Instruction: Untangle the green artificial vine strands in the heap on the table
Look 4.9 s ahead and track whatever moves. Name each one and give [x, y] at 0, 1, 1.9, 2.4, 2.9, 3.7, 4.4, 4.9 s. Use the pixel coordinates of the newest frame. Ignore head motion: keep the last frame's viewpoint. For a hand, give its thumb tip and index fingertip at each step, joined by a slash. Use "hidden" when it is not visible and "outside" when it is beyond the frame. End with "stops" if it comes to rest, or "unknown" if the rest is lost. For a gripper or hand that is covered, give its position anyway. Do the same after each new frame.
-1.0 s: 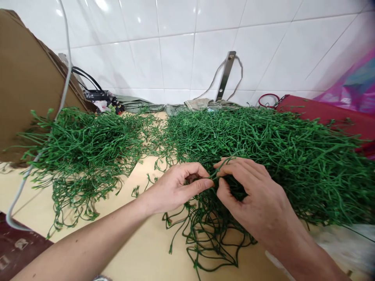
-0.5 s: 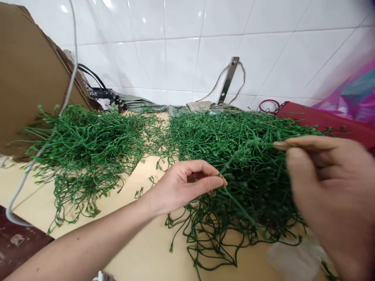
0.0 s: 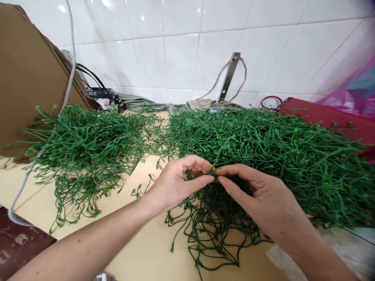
green artificial vine strand: [214, 171] [218, 185] [213, 179] [210, 179] [206, 179] [193, 164] [205, 171] [208, 176]
left hand: [213, 178]/[212, 172] [214, 190]/[216, 186] [208, 185]/[207, 184] [211, 186]/[209, 180] [225, 187]/[206, 209] [207, 166]/[211, 166] [210, 165]/[212, 173] [217, 178]/[212, 173]
right hand: [220, 177]/[214, 176] [225, 186]/[217, 186] [234, 177]/[218, 162] [222, 180]/[214, 188] [222, 185]/[223, 204] [228, 176]/[221, 174] [214, 185]/[212, 180] [213, 185]/[218, 184]

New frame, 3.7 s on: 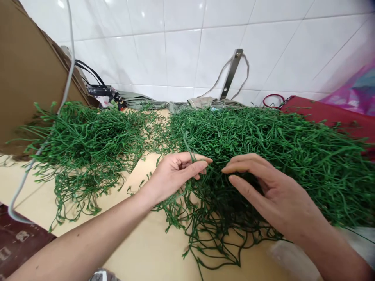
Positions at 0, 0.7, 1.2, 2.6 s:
green artificial vine strand: [195, 162] [207, 169] [209, 174] [203, 171]
left hand: [209, 164]/[213, 165] [211, 163]/[213, 172] [219, 176]/[214, 172] [207, 162]/[199, 167]
right hand: [230, 175]/[223, 173] [215, 183]/[213, 179] [215, 184]/[219, 182] [224, 179]/[215, 186]

